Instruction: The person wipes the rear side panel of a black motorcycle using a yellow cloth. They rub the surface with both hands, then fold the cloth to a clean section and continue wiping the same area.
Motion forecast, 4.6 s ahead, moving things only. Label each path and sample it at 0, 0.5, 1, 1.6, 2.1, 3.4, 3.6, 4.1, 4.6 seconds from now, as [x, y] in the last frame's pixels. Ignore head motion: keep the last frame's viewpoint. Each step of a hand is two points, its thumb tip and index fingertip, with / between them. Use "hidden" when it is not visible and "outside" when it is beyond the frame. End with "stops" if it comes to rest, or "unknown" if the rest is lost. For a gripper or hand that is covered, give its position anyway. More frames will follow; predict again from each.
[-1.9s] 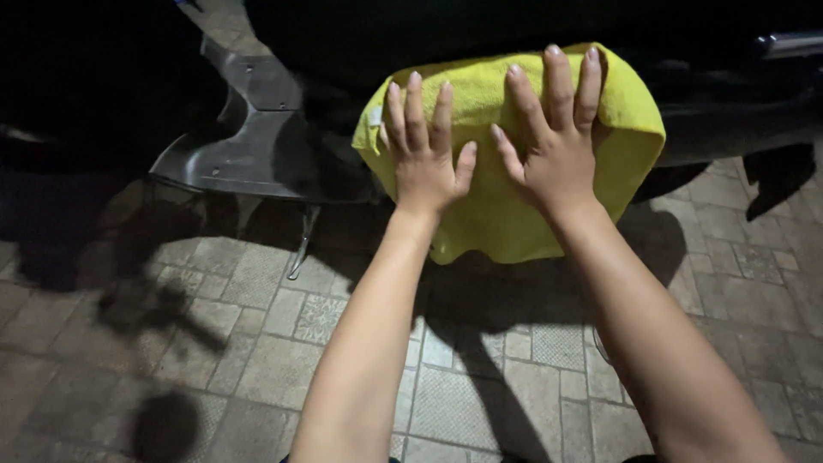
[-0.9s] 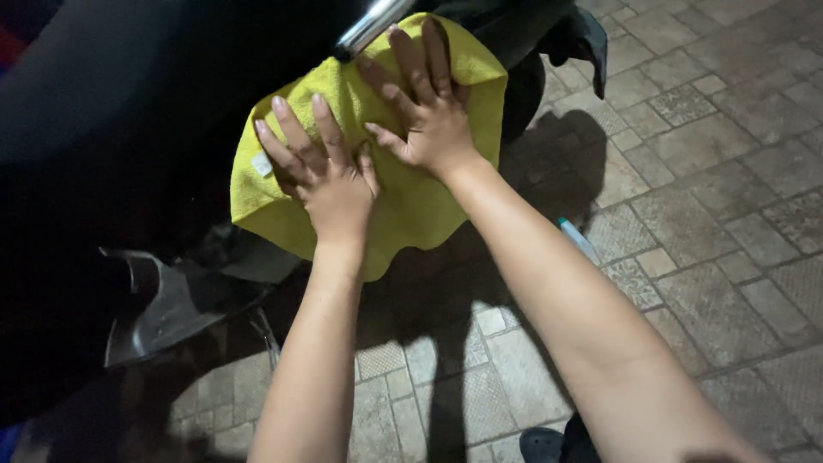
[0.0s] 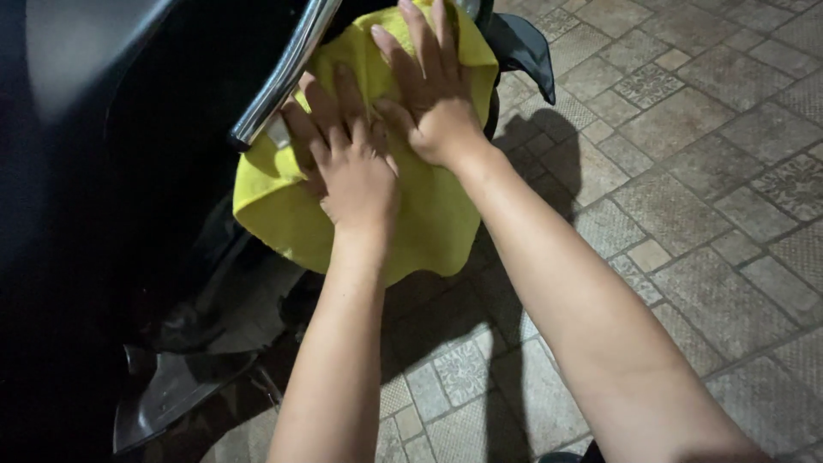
yellow microfiber cloth: [379, 148] [383, 156] [389, 155] [396, 148] [400, 144] [416, 135] [409, 130] [417, 119] [419, 132]
left hand: [377, 134]/[360, 91] [376, 135]/[359, 81] [401, 125]/[377, 75] [402, 129]/[397, 70] [413, 123]/[404, 64] [409, 142]/[400, 99] [404, 114]/[378, 78] [409, 125]/[391, 94] [426, 110]/[414, 76]
right hand: [375, 95]/[380, 28] [393, 104]/[418, 40] [388, 108]/[429, 36] [401, 107]/[430, 39] [408, 102]/[438, 33] [416, 89]/[448, 23] [406, 90]/[431, 15] [408, 75]/[413, 7] [428, 97]/[460, 30]

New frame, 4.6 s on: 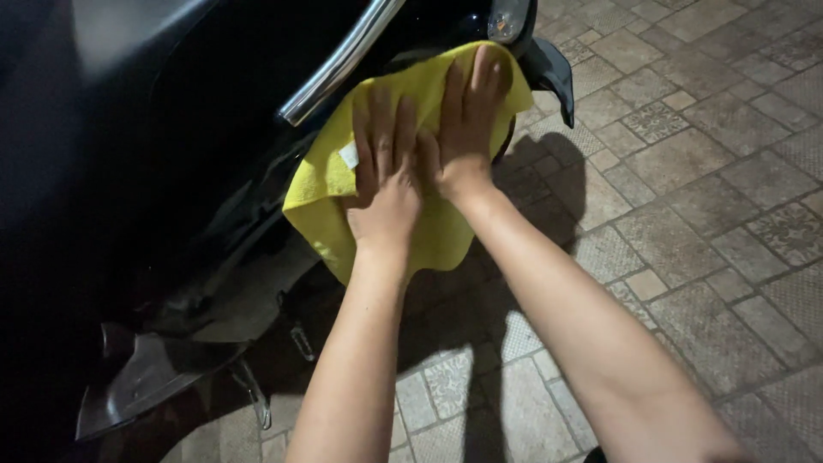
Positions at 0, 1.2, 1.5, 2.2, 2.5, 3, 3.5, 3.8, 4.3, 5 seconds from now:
yellow microfiber cloth: [411, 161] [424, 147] [427, 146] [369, 189] [371, 175] [416, 158] [423, 170] [391, 183] [371, 195] [423, 158]
left hand: [421, 139]/[410, 105] [420, 141]/[410, 87] [435, 131]/[424, 78] [359, 180]/[335, 130] [365, 168]/[329, 121] [420, 135]/[400, 91] [424, 152]/[422, 99] [389, 177]/[368, 126] [359, 198]/[319, 144] [420, 155]/[415, 110]
right hand: [424, 126]/[462, 64] [420, 97]/[421, 49] [433, 98]/[473, 35] [356, 157]/[392, 84] [360, 148]/[379, 74] [407, 104]/[426, 39] [429, 131]/[473, 66] [388, 157]/[422, 84] [361, 180]/[366, 104] [422, 121]/[436, 53]

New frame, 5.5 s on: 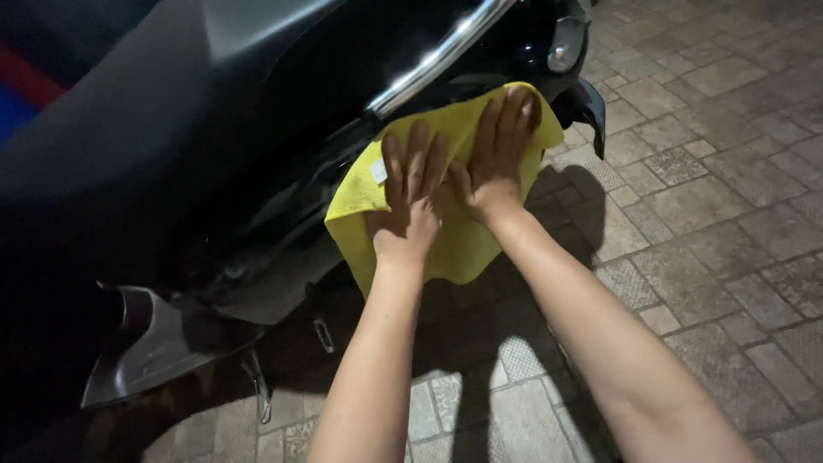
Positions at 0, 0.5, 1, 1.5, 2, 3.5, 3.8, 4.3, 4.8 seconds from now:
yellow microfiber cloth: [440, 186] [386, 227] [327, 242] [297, 249] [269, 261] [306, 248] [290, 259] [264, 247] [322, 200]
left hand: [430, 179]/[442, 135] [373, 218]/[371, 182] [318, 240]/[293, 208] [289, 254]/[234, 231] [259, 264]/[187, 247] [290, 244]/[248, 221] [276, 252]/[216, 242] [248, 238]/[175, 224] [334, 180]/[264, 154]
right hand: [449, 160]/[494, 101] [384, 208]/[420, 141] [326, 234]/[343, 168] [299, 241]/[271, 190] [267, 250]/[213, 204] [308, 228]/[301, 173] [291, 246]/[259, 206] [228, 244]/[184, 206] [301, 194]/[284, 130]

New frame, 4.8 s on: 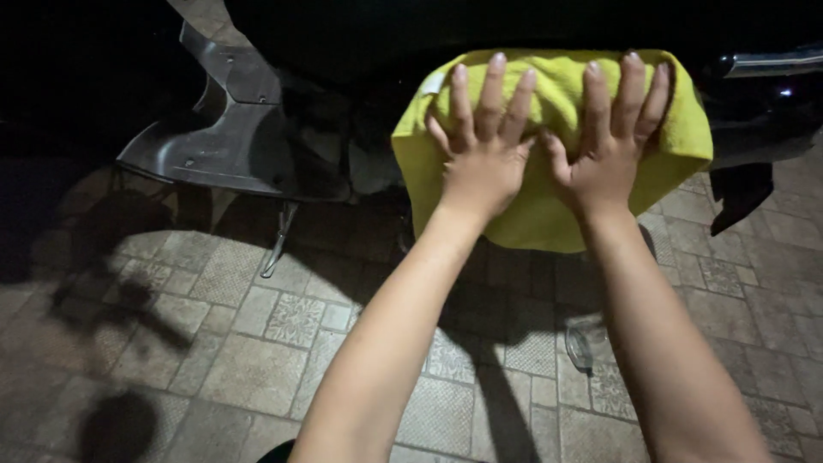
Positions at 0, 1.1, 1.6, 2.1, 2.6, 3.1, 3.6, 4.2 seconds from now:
yellow microfiber cloth: [543, 148] [462, 194] [448, 197] [444, 197] [452, 180] [480, 173] [514, 172] [469, 185]
left hand: [540, 138]/[529, 79] [450, 185]/[442, 149] [431, 186]/[415, 150] [422, 186]/[411, 150] [427, 171]/[396, 128] [451, 153]/[417, 111] [511, 157]/[495, 116] [451, 175]/[435, 136]
right hand: [544, 132]/[591, 72] [452, 183]/[484, 140] [438, 188]/[453, 149] [435, 186]/[451, 144] [430, 173]/[449, 131] [469, 166]/[495, 114] [518, 163]/[575, 121] [457, 176]/[507, 132]

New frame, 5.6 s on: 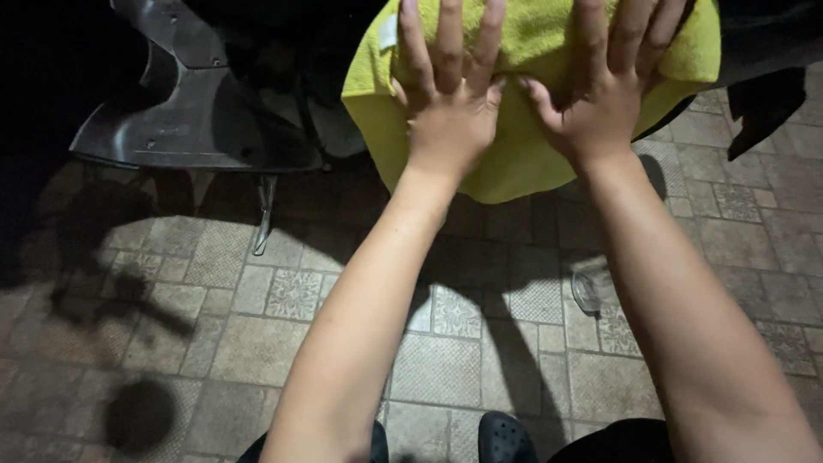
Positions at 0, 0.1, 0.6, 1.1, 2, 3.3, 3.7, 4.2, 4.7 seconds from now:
yellow microfiber cloth: [521, 75] [525, 81] [497, 108] [447, 128] [497, 78] [482, 104] [490, 122] [491, 150] [474, 169]
left hand: [511, 72]/[494, 13] [519, 74]/[508, 18] [503, 99]/[497, 51] [428, 114]/[411, 72] [431, 54]/outside [327, 40]/outside [311, 38]/[301, 17] [330, 81]/[302, 99] [340, 74]/[330, 100]
right hand: [523, 75]/outside [526, 80]/[598, 5] [504, 109]/[586, 40] [440, 122]/[491, 59] [567, 44]/outside [639, 32]/[659, 8] [642, 34]/[651, 27] [631, 66]/[626, 70] [602, 67]/[601, 95]

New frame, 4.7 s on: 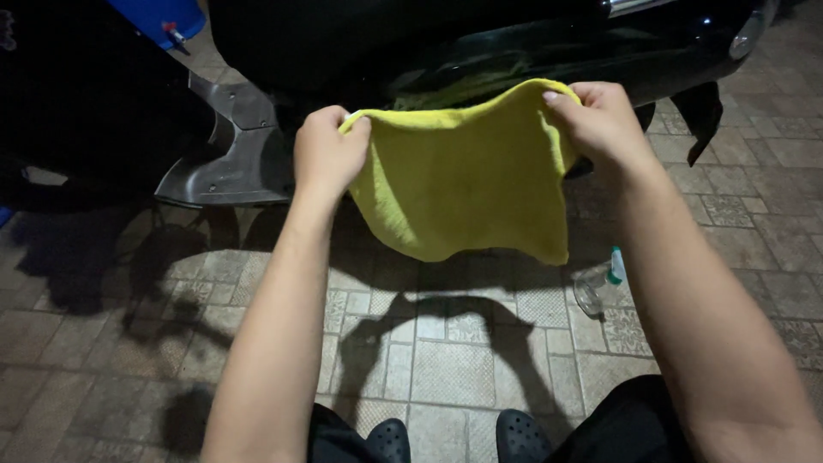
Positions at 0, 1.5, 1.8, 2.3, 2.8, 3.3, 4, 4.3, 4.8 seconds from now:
yellow microfiber cloth: [463, 177] [453, 212] [431, 234] [449, 225] [437, 196] [451, 190] [445, 169] [457, 193] [457, 222]
left hand: [362, 121]/[356, 140] [459, 137]/[455, 139] [458, 136]/[443, 133] [415, 128]/[409, 131] [398, 126]/[394, 129] [403, 122]/[397, 124] [374, 87]/[376, 74] [416, 98]/[412, 107] [419, 222]/[415, 201]
right hand: [546, 96]/[548, 115] [488, 97]/[487, 112] [475, 133]/[465, 178] [449, 221]/[477, 234] [488, 151]/[503, 155] [533, 145]/[545, 136] [543, 111]/[532, 94] [494, 123]/[498, 112] [499, 208]/[496, 191]

